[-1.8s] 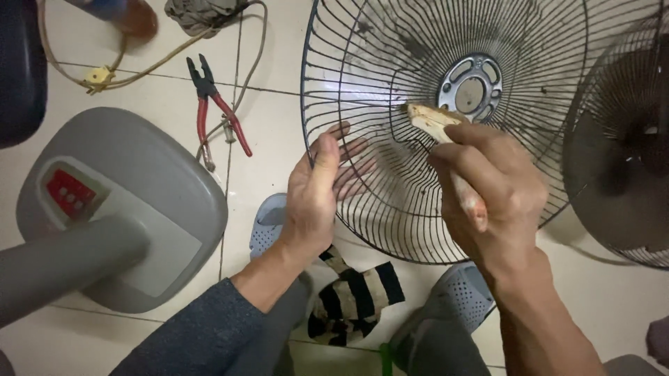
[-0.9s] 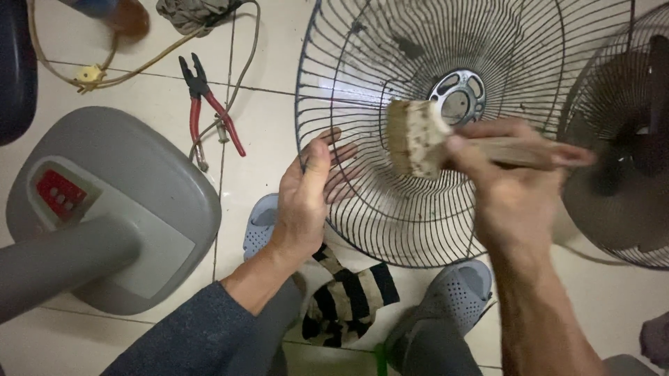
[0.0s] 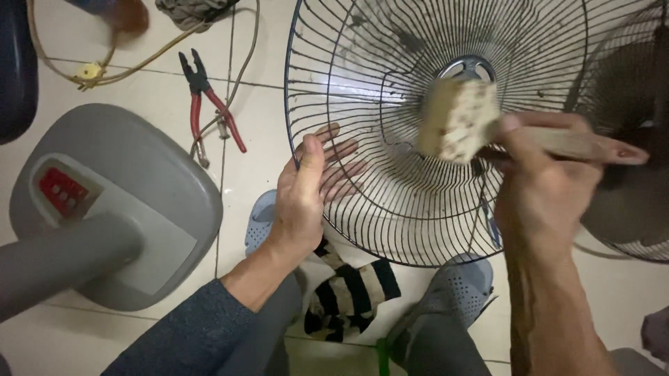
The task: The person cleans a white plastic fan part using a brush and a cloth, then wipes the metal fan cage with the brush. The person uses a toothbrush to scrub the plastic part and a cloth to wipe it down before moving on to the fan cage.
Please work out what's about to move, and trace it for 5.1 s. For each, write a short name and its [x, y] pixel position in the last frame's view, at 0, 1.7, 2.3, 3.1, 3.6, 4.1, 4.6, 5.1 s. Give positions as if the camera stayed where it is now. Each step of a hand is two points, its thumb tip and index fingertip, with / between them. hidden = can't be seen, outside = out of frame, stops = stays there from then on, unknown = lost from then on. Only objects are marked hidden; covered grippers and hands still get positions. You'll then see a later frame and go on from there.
dark blue wire fan cage: [464, 92] [438, 91] [457, 70] [432, 89] [448, 91] [460, 92] [467, 90] [449, 95]
wide paintbrush with wooden handle: [510, 134] [583, 208] [538, 248] [614, 159] [401, 150] [429, 146] [448, 132] [416, 154]
left hand: [312, 139]/[347, 133] [290, 130]/[326, 126] [302, 145]/[333, 129] [249, 103]/[297, 104] [271, 114]/[306, 126] [292, 125]/[335, 119] [296, 127]/[334, 121] [289, 133]/[323, 124]
right hand: [496, 125]/[508, 129] [609, 158]/[612, 158] [554, 195]/[574, 191] [632, 141]/[630, 116] [384, 164]/[390, 165] [412, 144]/[418, 143] [425, 140]/[433, 137] [400, 162]/[398, 157]

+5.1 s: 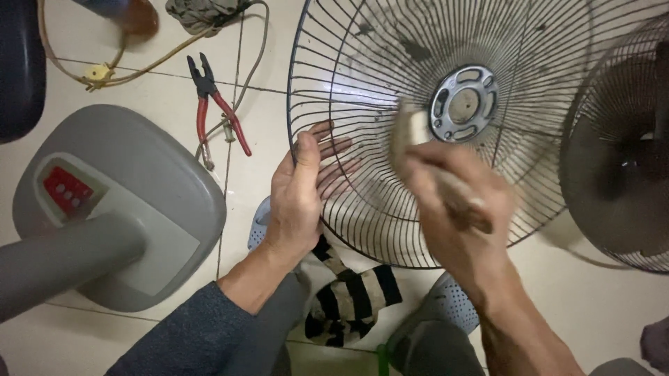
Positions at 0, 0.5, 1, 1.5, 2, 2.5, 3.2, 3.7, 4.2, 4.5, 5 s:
dark blue wire fan cage: [463, 103] [463, 103] [471, 108] [484, 110] [458, 100] [459, 98] [469, 104] [472, 110] [469, 110] [460, 108] [458, 109]
wide paintbrush with wooden handle: [431, 162] [406, 183] [456, 160] [494, 155] [519, 166] [527, 176] [459, 151] [491, 134] [496, 135] [458, 148] [493, 143]
left hand: [303, 138]/[334, 129] [306, 135]/[325, 123] [308, 141]/[345, 133] [316, 145]/[352, 136] [293, 133]/[325, 125] [293, 136]/[325, 126] [310, 142]/[347, 141] [315, 145]/[351, 146] [314, 145]/[344, 139] [310, 144]/[343, 143] [307, 142]/[336, 134]
right hand: [414, 170]/[411, 164] [407, 187]/[397, 178] [448, 160]/[441, 144] [472, 152]/[471, 144] [545, 155]/[530, 156] [573, 169]/[542, 162] [435, 150]/[440, 135] [459, 143]/[467, 145] [469, 142]/[474, 131] [429, 164]/[429, 165] [469, 142]/[473, 146]

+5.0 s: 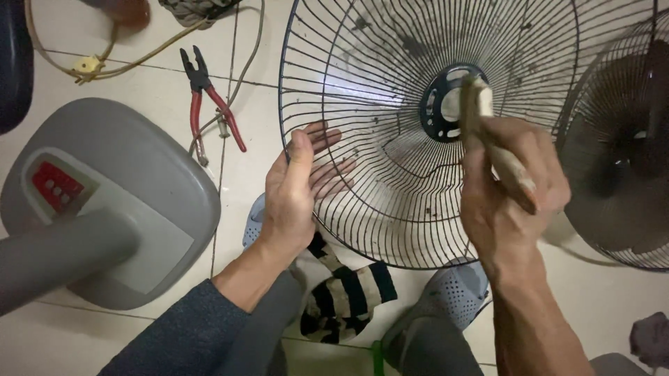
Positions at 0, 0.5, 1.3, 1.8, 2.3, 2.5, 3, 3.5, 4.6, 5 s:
dark blue wire fan cage: [454, 103] [465, 98] [453, 86] [458, 86] [434, 67] [448, 61] [435, 96] [441, 89] [462, 103] [466, 115]
wide paintbrush with wooden handle: [488, 138] [429, 178] [387, 195] [457, 159] [584, 255] [541, 259] [559, 248] [573, 167] [378, 185] [401, 169]
left hand: [301, 135]/[331, 128] [299, 127]/[333, 121] [298, 125]/[333, 117] [298, 126]/[330, 117] [273, 121]/[313, 114] [290, 132]/[334, 125] [249, 82]/[296, 96] [249, 105]/[301, 106] [301, 134]/[346, 127] [314, 143]/[351, 136]
right hand: [464, 137]/[468, 140] [407, 174]/[408, 162] [376, 200]/[378, 193] [441, 162]/[447, 149] [594, 219]/[589, 210] [574, 214]/[543, 205] [550, 209]/[559, 183] [566, 209]/[587, 136] [393, 183]/[387, 184] [387, 150]/[388, 153]

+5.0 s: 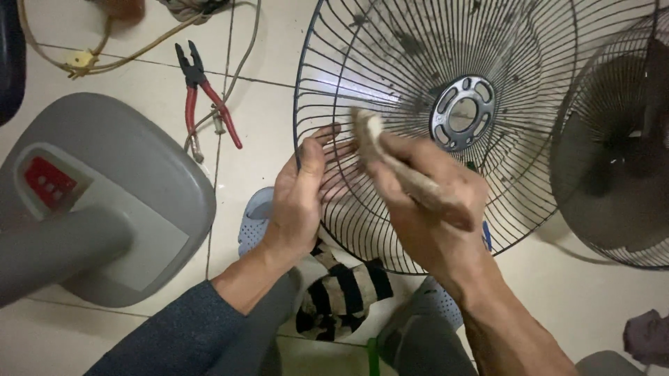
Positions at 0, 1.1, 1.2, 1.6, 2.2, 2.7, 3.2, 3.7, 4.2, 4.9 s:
dark blue wire fan cage: [462, 113] [477, 114] [475, 117] [476, 112] [459, 106] [458, 111] [453, 114] [460, 116] stops
wide paintbrush with wooden handle: [397, 167] [460, 130] [417, 151] [457, 126] [400, 154] [398, 182] [405, 176] [466, 163] [403, 194] [371, 185]
left hand: [310, 140]/[347, 134] [317, 148]/[357, 148] [324, 146]/[360, 140] [318, 146]/[355, 143] [308, 141]/[343, 132] [312, 145]/[344, 133] [312, 147]/[343, 134] [308, 143]/[340, 135] [314, 144]/[350, 134] [314, 140]/[353, 145]
right hand: [383, 148]/[384, 151] [452, 130]/[463, 126] [424, 138]/[434, 146] [446, 123]/[444, 123] [394, 161]/[407, 146] [389, 184]/[388, 163] [395, 184]/[400, 179] [433, 157]/[437, 147] [389, 205]/[388, 188] [358, 209]/[371, 192]

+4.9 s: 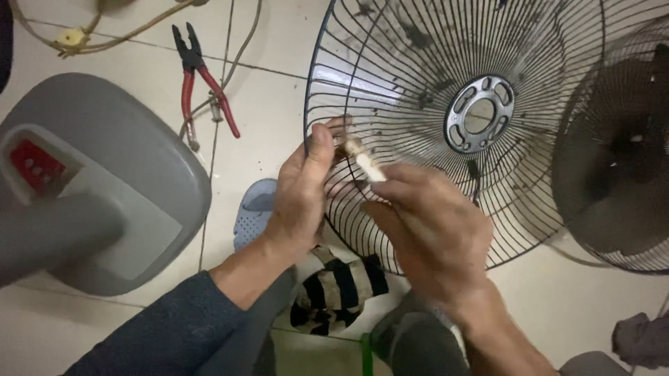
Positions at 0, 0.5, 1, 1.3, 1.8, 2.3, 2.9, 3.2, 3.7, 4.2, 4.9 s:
dark blue wire fan cage: [479, 115] [472, 110] [460, 91] [459, 75] [473, 99] [466, 94] [487, 90] [480, 97] [489, 99] [488, 109] [480, 110]
wide paintbrush with wooden handle: [378, 180] [398, 205] [643, 258] [562, 275] [559, 255] [586, 168] [467, 129] [475, 138] [500, 133] [492, 132] [408, 143]
left hand: [322, 131]/[361, 138] [318, 133]/[352, 129] [287, 120]/[326, 113] [295, 129]/[334, 121] [287, 62]/[326, 92] [280, 92]/[326, 112] [317, 111]/[351, 156] [316, 116]/[362, 147] [323, 124]/[363, 147] [332, 131]/[366, 156] [332, 132]/[363, 149]
right hand: [364, 204]/[378, 187] [384, 215]/[379, 206] outside/[661, 228] [583, 242]/[603, 235] [582, 209]/[589, 192] [591, 161]/[585, 126] [453, 131]/[455, 141] [449, 137]/[451, 136] [469, 124]/[472, 125] [463, 106]/[472, 120] [394, 149]/[413, 139]

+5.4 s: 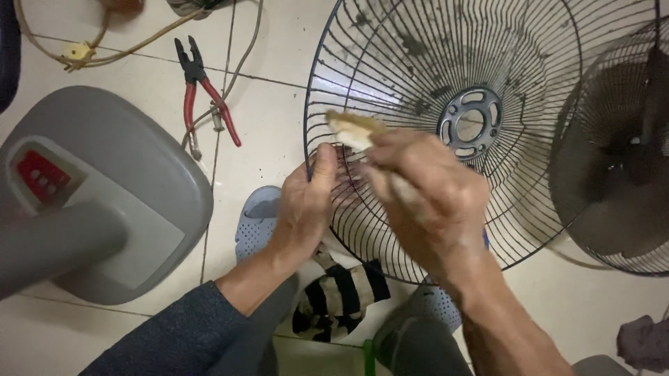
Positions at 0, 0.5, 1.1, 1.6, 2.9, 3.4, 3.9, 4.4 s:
dark blue wire fan cage: [469, 123] [467, 124] [471, 123] [463, 116] [466, 84] [438, 65] [455, 84] [449, 88]
wide paintbrush with wooden handle: [376, 157] [451, 149] [419, 131] [441, 125] [551, 237] [475, 205] [366, 158] [371, 167]
left hand: [327, 147]/[362, 181] [323, 149]/[354, 180] [324, 147]/[358, 163] [313, 147]/[346, 154] [302, 116]/[336, 132] [260, 104]/[301, 120] [295, 127]/[330, 140] [298, 133]/[331, 139]
right hand: [380, 152]/[387, 157] [452, 148]/[447, 144] [408, 135]/[415, 130] [426, 131]/[434, 139] [561, 203]/[583, 177] [583, 198]/[597, 153] [358, 169]/[364, 156] [365, 162]/[369, 160]

